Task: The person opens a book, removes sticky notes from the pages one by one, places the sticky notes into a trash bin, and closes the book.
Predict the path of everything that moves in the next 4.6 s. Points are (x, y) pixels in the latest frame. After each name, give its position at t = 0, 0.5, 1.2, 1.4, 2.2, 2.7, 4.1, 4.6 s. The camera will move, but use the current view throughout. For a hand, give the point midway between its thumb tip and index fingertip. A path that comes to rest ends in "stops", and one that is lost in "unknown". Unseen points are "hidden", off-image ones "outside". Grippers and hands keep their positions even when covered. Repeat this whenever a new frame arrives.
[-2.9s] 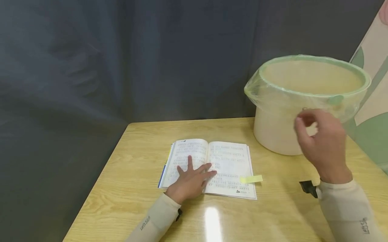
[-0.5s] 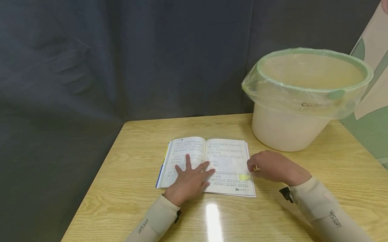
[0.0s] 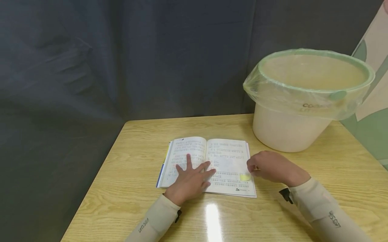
yellow sticky note strip: (247, 177) (246, 176) (246, 173) (247, 168) (249, 153) (248, 147) hidden hidden
right hand: (258, 174) (258, 170) (258, 166) (260, 164) (262, 153) (261, 146) unknown

